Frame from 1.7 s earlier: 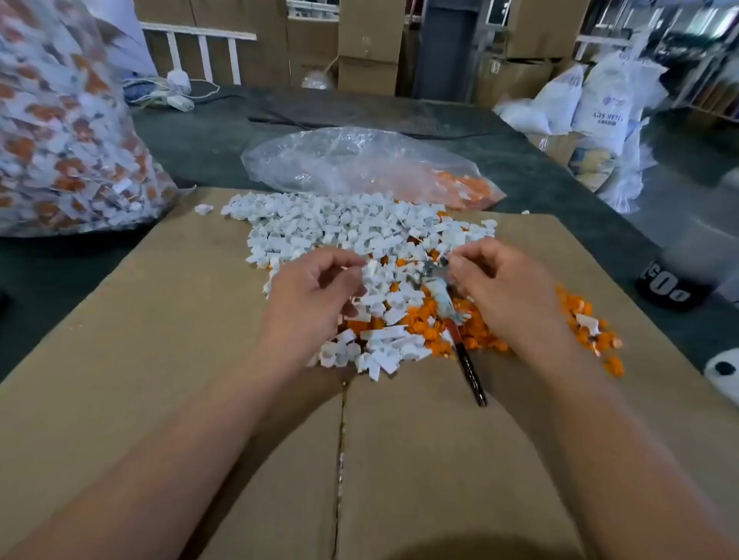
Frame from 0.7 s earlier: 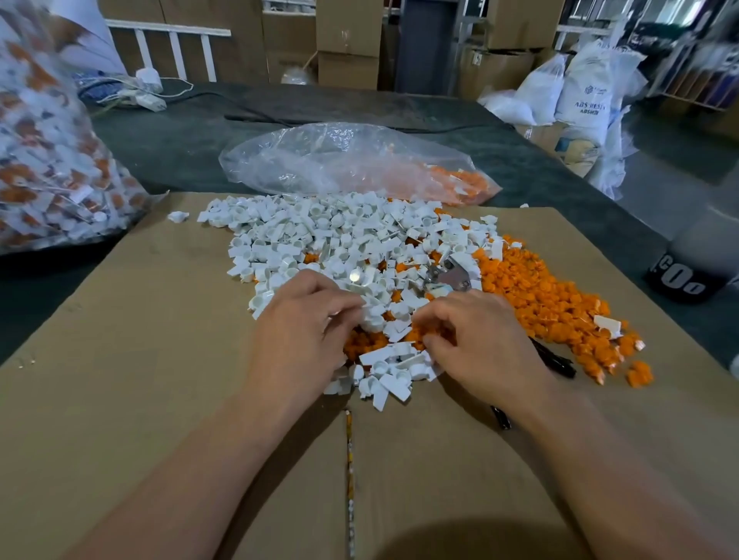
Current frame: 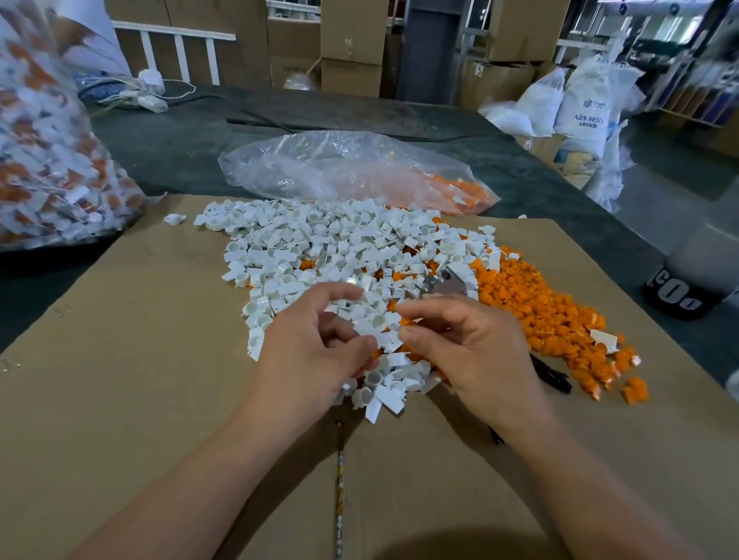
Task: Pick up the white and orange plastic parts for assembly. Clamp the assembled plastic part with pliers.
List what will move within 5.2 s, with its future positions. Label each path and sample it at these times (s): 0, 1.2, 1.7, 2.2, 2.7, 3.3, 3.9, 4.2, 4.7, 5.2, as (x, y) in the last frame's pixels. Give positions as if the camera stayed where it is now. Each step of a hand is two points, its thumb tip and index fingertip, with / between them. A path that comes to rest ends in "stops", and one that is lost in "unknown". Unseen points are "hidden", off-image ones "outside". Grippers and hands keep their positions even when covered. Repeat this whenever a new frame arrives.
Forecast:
pliers with red and black handles: (464, 303) (464, 303) (464, 303) (464, 303) (464, 303) (464, 303) (464, 303) (464, 303) (464, 303) (463, 326)
orange plastic part: (405, 322) (381, 337) (382, 339) (382, 340) (380, 344) (376, 339) (382, 342) (383, 342) (382, 344) (371, 330)
left hand: (373, 337)/(373, 302) (369, 341)/(388, 323) (370, 346)/(394, 323) (387, 348)/(385, 326) (383, 354)/(373, 354) (378, 361)/(368, 354) (387, 363)/(375, 349) (389, 359)/(380, 345) (384, 363)/(374, 354) (372, 349)/(355, 336)
right hand: (395, 329)/(394, 301) (375, 344)/(369, 315) (376, 354)/(371, 318) (371, 360)/(368, 314) (370, 361)/(368, 309) (365, 359)/(362, 318) (371, 359)/(371, 306) (371, 358)/(372, 316) (374, 356)/(369, 303) (449, 354)/(475, 303)

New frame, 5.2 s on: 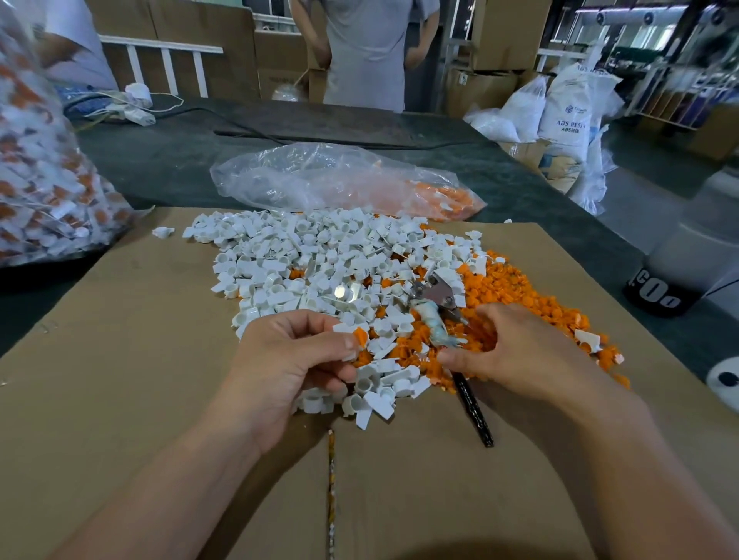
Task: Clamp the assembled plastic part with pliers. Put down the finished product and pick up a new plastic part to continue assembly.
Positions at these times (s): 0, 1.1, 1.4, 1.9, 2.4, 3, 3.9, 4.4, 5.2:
pliers with red and black handles: (450, 330) (449, 305) (415, 321) (398, 321) (391, 318) (390, 327) (477, 298) (466, 303) (461, 304)
white plastic part: (345, 331) (328, 295) (322, 282) (317, 273) (315, 269) (313, 277) (142, 297) (132, 284) (110, 310)
orange plastic part: (360, 337) (346, 296) (342, 284) (341, 280) (336, 279) (334, 287) (131, 302) (120, 290) hidden
left hand: (361, 355)/(345, 343) (349, 307)/(337, 304) (345, 290)/(334, 289) (342, 292)/(335, 291) (338, 292)/(338, 291) (340, 293)/(336, 295) (165, 292)/(170, 289) (152, 287)/(161, 281) (324, 307)/(314, 297)
right hand: (437, 358)/(463, 308) (436, 315)/(430, 290) (398, 334)/(397, 298) (379, 341)/(381, 302) (369, 343)/(382, 334) (381, 347)/(395, 342) (442, 314)/(481, 272) (432, 317)/(469, 280) (431, 319)/(468, 283)

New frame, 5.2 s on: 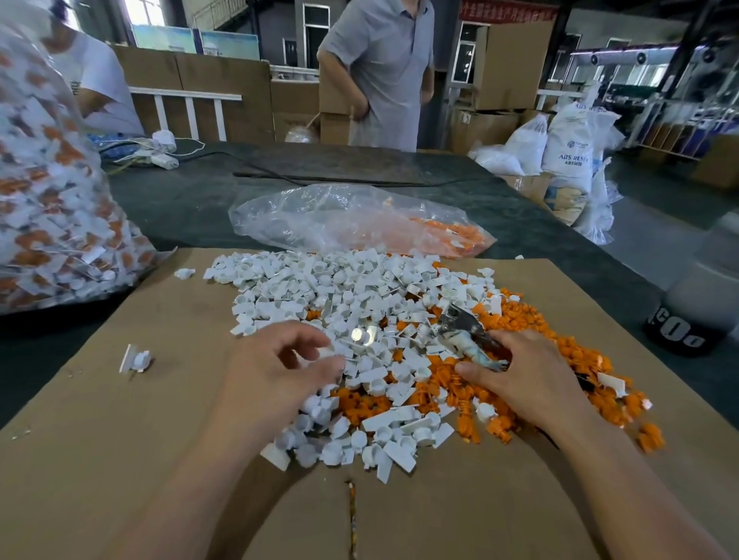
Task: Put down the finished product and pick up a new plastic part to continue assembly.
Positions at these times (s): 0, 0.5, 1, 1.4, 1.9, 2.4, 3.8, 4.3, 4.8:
white plastic part: hidden hidden (362, 346) (362, 361) (384, 363) (391, 369) (380, 366) (375, 367) (375, 374)
orange plastic part: hidden hidden hidden (434, 358) (399, 364) (400, 363) (395, 370) (392, 375) (391, 379)
left hand: (343, 353)/(334, 344) (371, 413)/(381, 392) (368, 349)/(376, 352) (387, 367)/(382, 350) (385, 370)/(397, 350) (401, 375)/(424, 363) (396, 380)/(391, 360) (396, 380)/(384, 375) (396, 401)/(381, 388)
right hand: (449, 361)/(483, 323) (452, 333)/(462, 309) (427, 369)/(416, 343) (435, 354)/(424, 341) (401, 360)/(397, 360) (397, 366)/(393, 372) (389, 385)/(385, 345) (391, 397)/(385, 353) (390, 391)/(380, 361)

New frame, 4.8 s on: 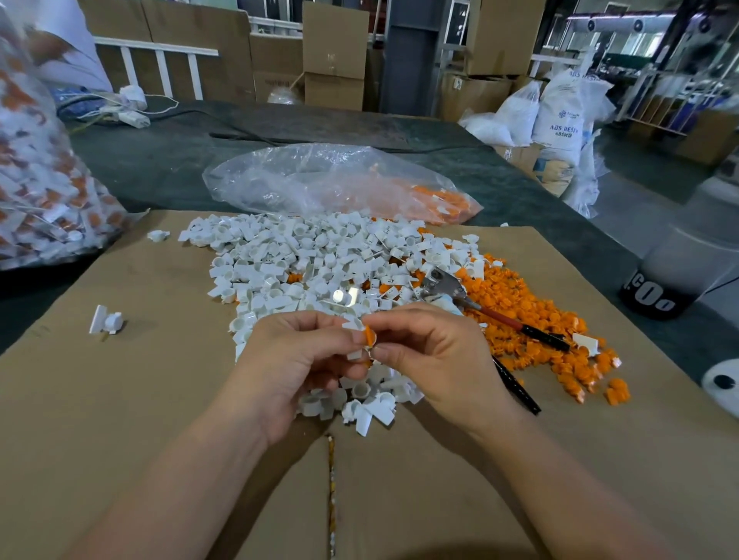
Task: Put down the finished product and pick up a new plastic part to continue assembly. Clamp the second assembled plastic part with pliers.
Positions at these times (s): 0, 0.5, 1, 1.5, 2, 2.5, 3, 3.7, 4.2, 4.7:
pliers with red and black handles: (469, 312) (469, 312) (469, 312) (469, 312) (469, 312) (465, 321) (470, 312) (405, 324) (399, 333) (396, 339)
white plastic part: (353, 330) (352, 335) (357, 331) (357, 330) (358, 330) (348, 322) (340, 313) (326, 295) (322, 294) (320, 301)
orange plastic part: (369, 336) (368, 339) (375, 339) (375, 338) (375, 340) (364, 325) (356, 315) (343, 292) (338, 292) (335, 300)
left hand: (373, 355)/(360, 345) (373, 357)/(361, 348) (379, 349)/(365, 344) (378, 350)/(370, 345) (377, 351)/(369, 350) (366, 339)/(355, 338) (357, 324)/(347, 323) (346, 302)/(336, 302) (341, 299)/(336, 300) (336, 303)/(332, 306)
right hand: (369, 349)/(358, 318) (364, 356)/(355, 325) (371, 360)/(366, 320) (366, 359)/(355, 321) (361, 357)/(356, 311) (444, 366)/(483, 292) (476, 330)/(485, 294) (421, 351)/(394, 290) (409, 361)/(388, 325) (400, 359)/(403, 358)

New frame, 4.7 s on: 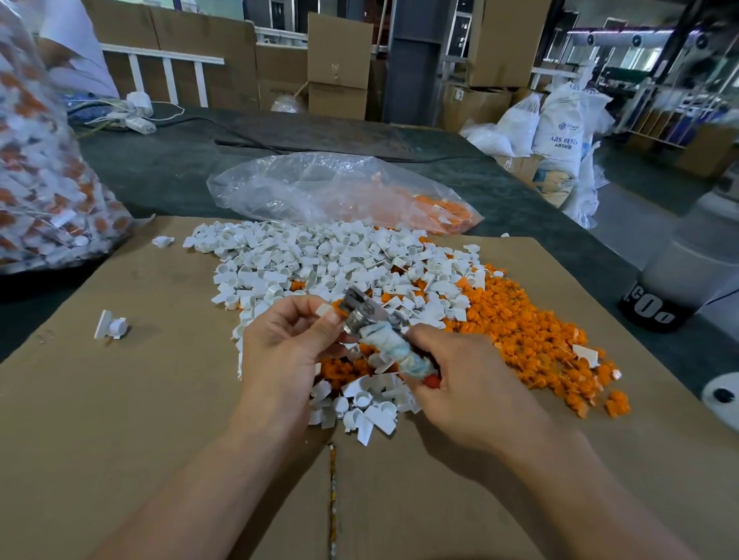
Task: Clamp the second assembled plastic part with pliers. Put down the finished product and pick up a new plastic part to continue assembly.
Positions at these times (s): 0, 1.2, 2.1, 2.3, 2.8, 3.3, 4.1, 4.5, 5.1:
pliers with red and black handles: (398, 349) (495, 310) (486, 324) (481, 325) (486, 332) stops
white plastic part: (324, 311) hidden (212, 336) stops
orange plastic part: (339, 309) hidden (219, 345) stops
white plastic part: hidden hidden (343, 348) (344, 348) (361, 344) (361, 348) (370, 342) (368, 328) (376, 337)
orange plastic part: hidden hidden hidden hidden hidden (418, 336) (391, 334) (389, 337) (388, 340)
left hand: (339, 312)/(336, 315) (213, 288)/(189, 306) (359, 340)/(355, 333) (348, 328)/(350, 325) (363, 342)/(369, 349) (363, 345)/(392, 318) (376, 344)/(383, 334) (373, 339)/(372, 306) (377, 348)/(386, 333)
right hand: (402, 368)/(405, 367) (471, 329)/(503, 290) (453, 336)/(494, 300) (448, 334)/(488, 305) (423, 327)/(423, 317) (410, 330)/(414, 324) (392, 336)/(374, 321) (388, 338)/(383, 316) (390, 344)/(386, 344)

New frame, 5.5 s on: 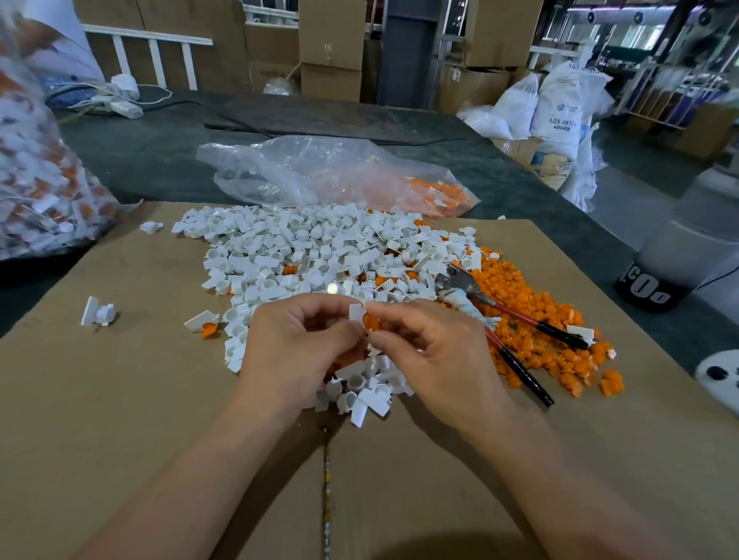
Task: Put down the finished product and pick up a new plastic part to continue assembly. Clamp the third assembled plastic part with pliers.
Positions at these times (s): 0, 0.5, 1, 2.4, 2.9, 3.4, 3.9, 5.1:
pliers with red and black handles: (480, 312) (480, 312) (480, 312) (480, 312) (480, 312) (480, 312) (480, 312) (496, 266)
white plastic part: (357, 314) (361, 318) (356, 317) (356, 319) (358, 320) (358, 324) (353, 321) (334, 297)
orange plastic part: (371, 322) (375, 325) (373, 327) (372, 329) (374, 330) (375, 334) (369, 328) (351, 298)
left hand: (361, 323)/(375, 310) (367, 329)/(382, 321) (372, 333)/(365, 327) (372, 335)/(367, 330) (373, 339)/(368, 332) (370, 341)/(369, 337) (370, 339)/(363, 331) (350, 302)/(346, 300)
right hand: (370, 329)/(357, 299) (370, 338)/(367, 312) (364, 348)/(361, 312) (364, 351)/(362, 308) (366, 349)/(364, 317) (366, 344)/(360, 295) (456, 277)/(458, 262) (495, 287)/(487, 259)

